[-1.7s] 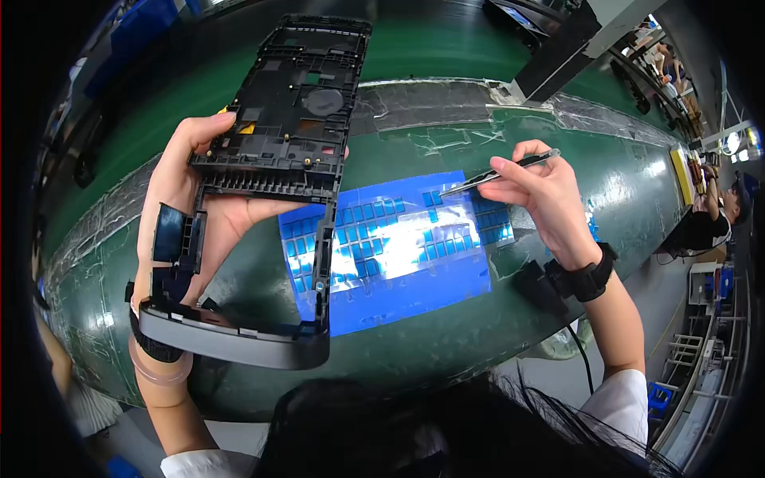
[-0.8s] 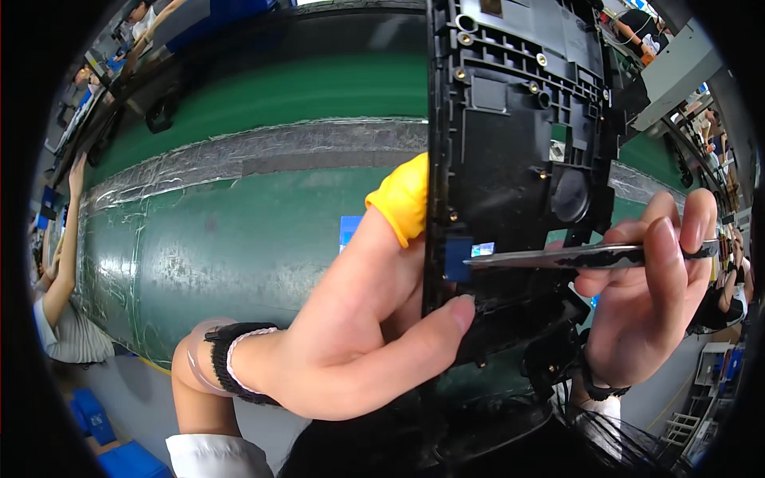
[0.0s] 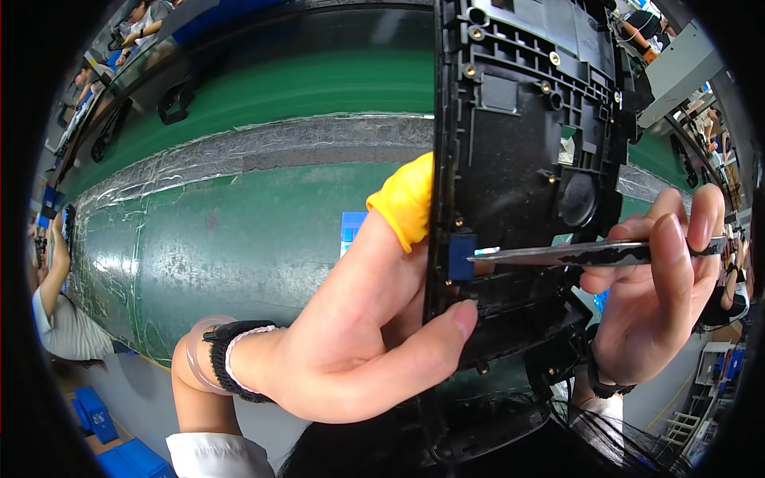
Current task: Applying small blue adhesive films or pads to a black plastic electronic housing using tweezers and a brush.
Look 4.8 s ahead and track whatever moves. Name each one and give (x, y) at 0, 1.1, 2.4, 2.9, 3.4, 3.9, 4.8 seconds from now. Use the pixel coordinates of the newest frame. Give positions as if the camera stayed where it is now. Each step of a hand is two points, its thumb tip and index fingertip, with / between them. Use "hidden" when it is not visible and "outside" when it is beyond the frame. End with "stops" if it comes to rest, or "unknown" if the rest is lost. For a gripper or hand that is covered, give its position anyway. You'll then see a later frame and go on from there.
metal tweezers: (595, 253) (586, 254) (591, 226) (573, 188) (591, 311) (568, 284) (660, 279)
black plastic housing: (520, 221) (506, 227) (520, 224) (510, 202) (404, 128) (374, 136) (224, 42)
small blue adhesive film: (461, 257) (447, 253) (450, 251) (437, 225) (434, 218) (443, 221) (621, 235)
left hand: (453, 337)/(464, 153) (456, 304)/(464, 142) (437, 264)/(458, 181) (432, 209)/(461, 132) (437, 253)/(388, 90) (429, 272)/(417, 148) (243, 42)/(220, 32)
right hand: (668, 221)/(686, 216) (653, 231)/(674, 227) (638, 219)/(655, 181) (631, 164)/(630, 155) (604, 384)/(683, 348) (634, 366)/(670, 351) (666, 279)/(678, 278)

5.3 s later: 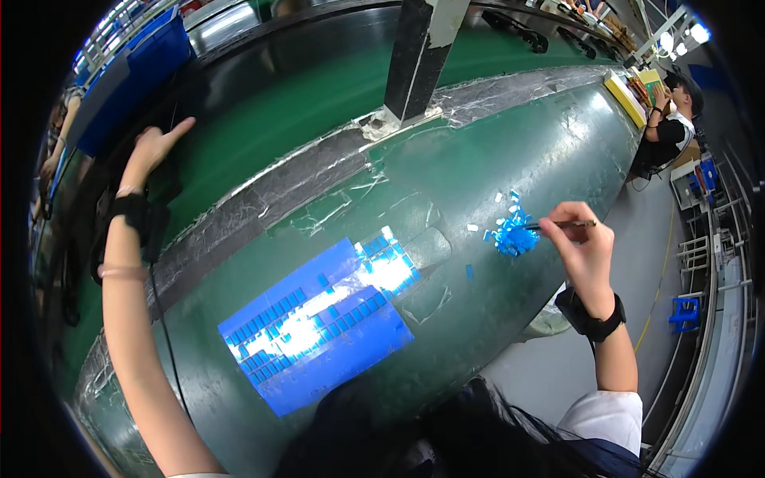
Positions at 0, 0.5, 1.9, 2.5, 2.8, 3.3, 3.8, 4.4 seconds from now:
metal tweezers: (559, 225) (447, 243) (298, 302) (306, 313) (304, 312) (303, 311) (300, 321) (311, 310)
black plastic housing: hidden (128, 149) (231, 338) (226, 343) (223, 345) (217, 347) (229, 342) (214, 349)
small blue adhesive film: hidden hidden (243, 348) (255, 358) (254, 358) (252, 356) (245, 359) hidden
left hand: (183, 126)/(153, 139) (110, 146)/(127, 134) (242, 402)/(194, 290) unknown
right hand: (553, 223)/(560, 214) (455, 233)/(473, 218) (286, 254)/(309, 207) (287, 257)/(318, 224) (286, 257)/(310, 224) (285, 258)/(306, 226) (297, 287)/(318, 254) (308, 310)/(314, 194)

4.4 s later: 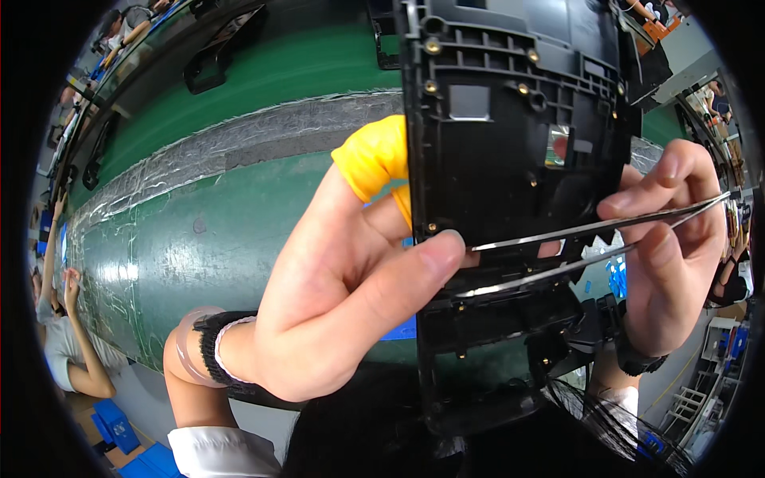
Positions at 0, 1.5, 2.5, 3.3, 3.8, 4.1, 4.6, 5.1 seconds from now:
metal tweezers: (598, 239) (587, 323) (673, 275) (658, 269) (559, 212) (549, 204) (655, 230) (601, 229)
black plastic housing: (508, 215) (386, 131) outside hidden hidden hidden hidden hidden
black plastic housing: hidden hidden hidden hidden (283, 8) (349, 41) (496, 163) (527, 192)
small blue adhesive film: hidden (468, 231) (642, 243) hidden hidden hidden hidden hidden
small blue adhesive film: hidden hidden hidden hidden (484, 221) (483, 221) (567, 226) (474, 232)
left hand: (432, 276)/(435, 107) (435, 273)/(424, 142) outside (335, 14)/outside outside/(255, 0) outside (457, 156)/(466, 76) (475, 317)/(480, 110)
right hand: (656, 236)/(657, 159) (611, 402)/(688, 393) (670, 269)/(678, 263) (661, 271)/(667, 266) (570, 209)/(580, 200) (557, 199)/(572, 190) (710, 213)/(713, 169) (672, 200)/(680, 171)

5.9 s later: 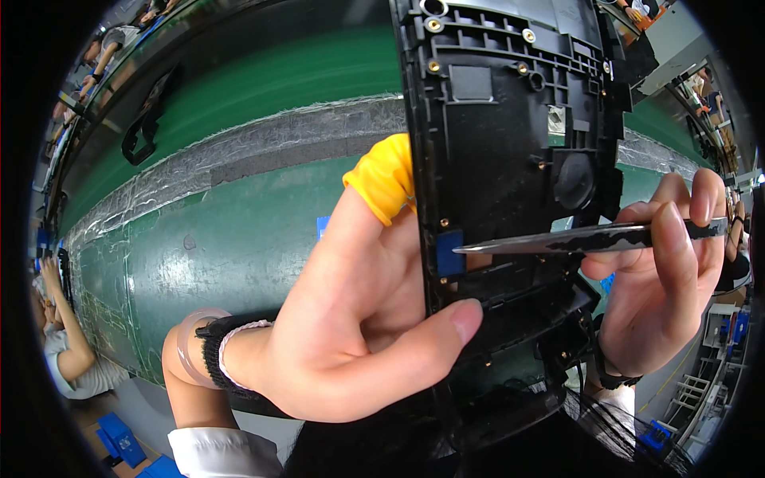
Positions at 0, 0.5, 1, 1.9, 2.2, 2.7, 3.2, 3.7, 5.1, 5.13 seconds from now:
metal tweezers: (589, 239) (588, 252) (626, 217) (586, 292) (601, 302) (626, 389) (582, 384) (721, 278) (582, 268) (581, 268)
black plastic housing: (508, 215) (503, 216) (490, 218) (473, 256) (499, 285) (323, 133) (331, 141) (355, 33) hidden hidden
small blue adhesive film: (449, 253) (439, 255) (425, 239) (402, 274) (404, 302) (427, 243) (439, 279) (695, 210) hidden hidden
left hand: (470, 332)/(454, 112) (439, 297)/(437, 125) (430, 275)/(418, 117) (328, 300)/(369, 194) (342, 342)/(394, 194) (380, 367)/(355, 89) (407, 324)/(391, 144) (352, 77)/outside (222, 13)/(242, 4) (221, 23)/(240, 11)
right hand: (666, 218)/(678, 190) (667, 233)/(688, 212) (726, 232)/(717, 153) (639, 305)/(696, 213) (686, 306)/(719, 204) unknown

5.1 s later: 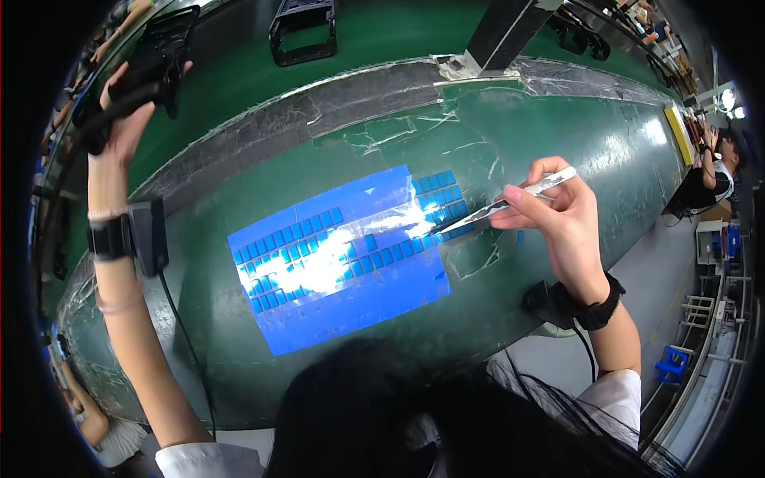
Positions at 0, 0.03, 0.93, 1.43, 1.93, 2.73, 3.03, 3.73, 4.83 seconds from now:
metal tweezers: (504, 201) (504, 201) (497, 200) (492, 202) (511, 196) (461, 161) (463, 163) (454, 156) (469, 162)
black plastic housing: (149, 69) (151, 75) (199, 138) (228, 146) (309, 177) (301, 164) (307, 172) (320, 169) (287, 186)
small blue adhesive film: (429, 241) (429, 241) (429, 241) (427, 239) (433, 235) (239, 237) (236, 242) (241, 230) (292, 234)
left hand: (131, 71)/(148, 56) (132, 80)/(146, 63) (159, 114)/(187, 97) (187, 120)/(228, 110) (269, 167)/(312, 141) (298, 306)/(254, 91) (301, 309)/(250, 99) (302, 292)/(252, 101) (251, 282)/(258, 100)
right hand: (520, 192)/(534, 180) (519, 192)/(533, 180) (509, 190)/(520, 176) (506, 193)/(516, 180) (530, 182)/(543, 165) (561, 85)/(575, 53) (568, 96)/(573, 54) (547, 95)/(548, 53) (605, 134)/(593, 71)

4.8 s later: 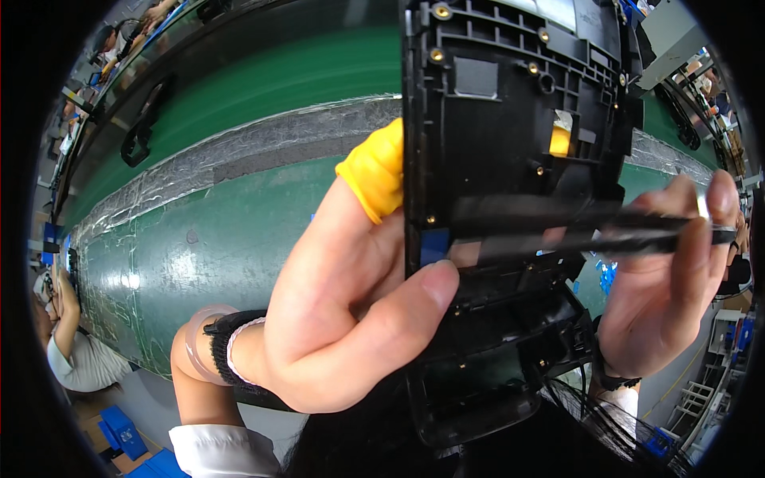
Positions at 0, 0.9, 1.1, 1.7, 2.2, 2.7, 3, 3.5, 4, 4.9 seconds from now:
metal tweezers: (598, 229) (608, 227) (600, 223) (652, 190) (620, 327) (719, 247) (668, 289) (670, 284) (588, 245) (631, 251)
black plastic housing: (504, 215) (521, 205) (508, 203) (504, 169) (422, 112) (389, 84) (342, 3) hidden hidden hidden
black plastic housing: hidden hidden hidden hidden hidden hidden hidden hidden (242, 52) (381, 107)
small blue adhesive film: (434, 246) (449, 232) (436, 235) (442, 211) (503, 220) (674, 173) hidden hidden hidden hidden
left hand: (468, 299)/(452, 108) (413, 241)/(434, 156) (411, 239)/(434, 160) (432, 198)/(473, 93) (465, 270)/(441, 104) (452, 216)/(419, 82) outside (335, 0)/outside (247, 48)/(220, 44) (305, 88)/(318, 78)
right hand: (693, 240)/(696, 190) (654, 224)/(677, 161) (644, 212)/(670, 143) (724, 217)/(718, 153) (651, 422)/(699, 421) (752, 298)/(752, 263) (666, 286)/(673, 281) (670, 283)/(679, 274) (600, 243)/(607, 231) (661, 239)/(669, 223)

